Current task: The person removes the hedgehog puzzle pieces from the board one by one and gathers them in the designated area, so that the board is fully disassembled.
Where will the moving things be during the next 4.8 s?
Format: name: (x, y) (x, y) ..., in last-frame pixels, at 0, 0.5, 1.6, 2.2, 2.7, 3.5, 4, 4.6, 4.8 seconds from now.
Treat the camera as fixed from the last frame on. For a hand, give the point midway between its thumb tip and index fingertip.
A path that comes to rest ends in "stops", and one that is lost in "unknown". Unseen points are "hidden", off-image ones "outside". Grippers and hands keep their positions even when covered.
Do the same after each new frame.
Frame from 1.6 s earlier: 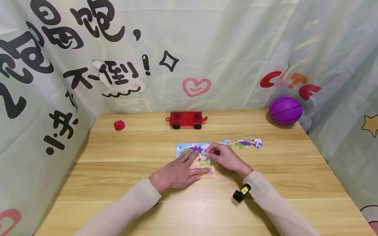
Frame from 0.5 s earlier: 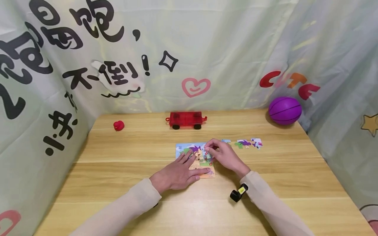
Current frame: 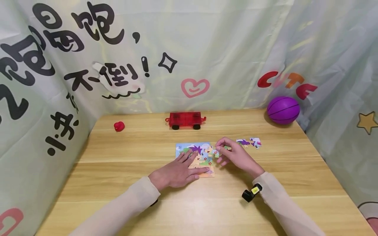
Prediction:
puzzle piece with hedgehog snout and flower: (215, 153) (242, 152) (260, 157) stops
left hand: (207, 174) (203, 171) (199, 173) unknown
right hand: (219, 148) (249, 148) (267, 154) (265, 154) (265, 150) (213, 152) (201, 156) stops

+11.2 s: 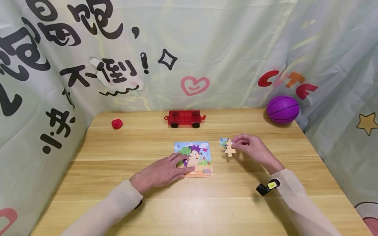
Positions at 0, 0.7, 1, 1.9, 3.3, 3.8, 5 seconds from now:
puzzle piece with peach hedgehog body: (229, 148) (243, 156) stops
left hand: (192, 174) (192, 174) (192, 174) (192, 174) (192, 173) (190, 178) (183, 178)
right hand: (235, 145) (249, 153) (249, 153) (251, 154) (199, 153) (197, 157) (190, 157)

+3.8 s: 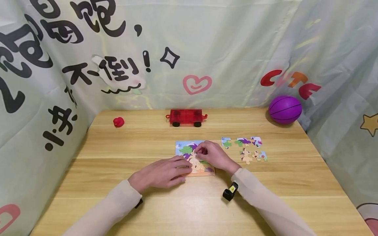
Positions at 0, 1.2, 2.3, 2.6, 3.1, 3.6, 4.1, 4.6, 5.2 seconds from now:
puzzle piece with purple spines and flower: (184, 159) (184, 159) (184, 158) (184, 157) (184, 158) (184, 158) (185, 156) (191, 152) (226, 151)
left hand: (192, 177) (185, 177) stops
right hand: (199, 156) (192, 156) (189, 158) (189, 157) (189, 155) (190, 155) (191, 152) (198, 150) (232, 150)

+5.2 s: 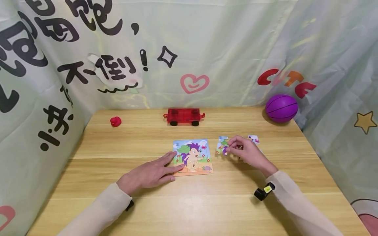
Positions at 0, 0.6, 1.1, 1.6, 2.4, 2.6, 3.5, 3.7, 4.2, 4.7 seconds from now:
puzzle piece with purple spines and flower: (223, 149) (227, 157) stops
green and orange corner puzzle piece with rock: (205, 167) (205, 167) (205, 167) (205, 167) (205, 167) (205, 167) (204, 167) (204, 167) (204, 164) (215, 158)
right hand: (230, 148) (235, 154) (233, 155) (227, 153) (207, 163) (207, 164) (207, 168) (208, 167) (208, 165) (221, 158)

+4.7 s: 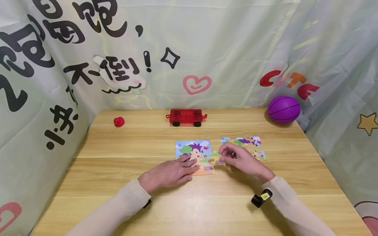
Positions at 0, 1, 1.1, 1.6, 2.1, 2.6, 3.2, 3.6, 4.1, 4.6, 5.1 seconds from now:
green and orange corner puzzle piece with rock: (217, 158) (268, 170) (268, 171) stops
right hand: (223, 158) (277, 167) (276, 168) (272, 170) (272, 167) (246, 161) (207, 166) (201, 167) stops

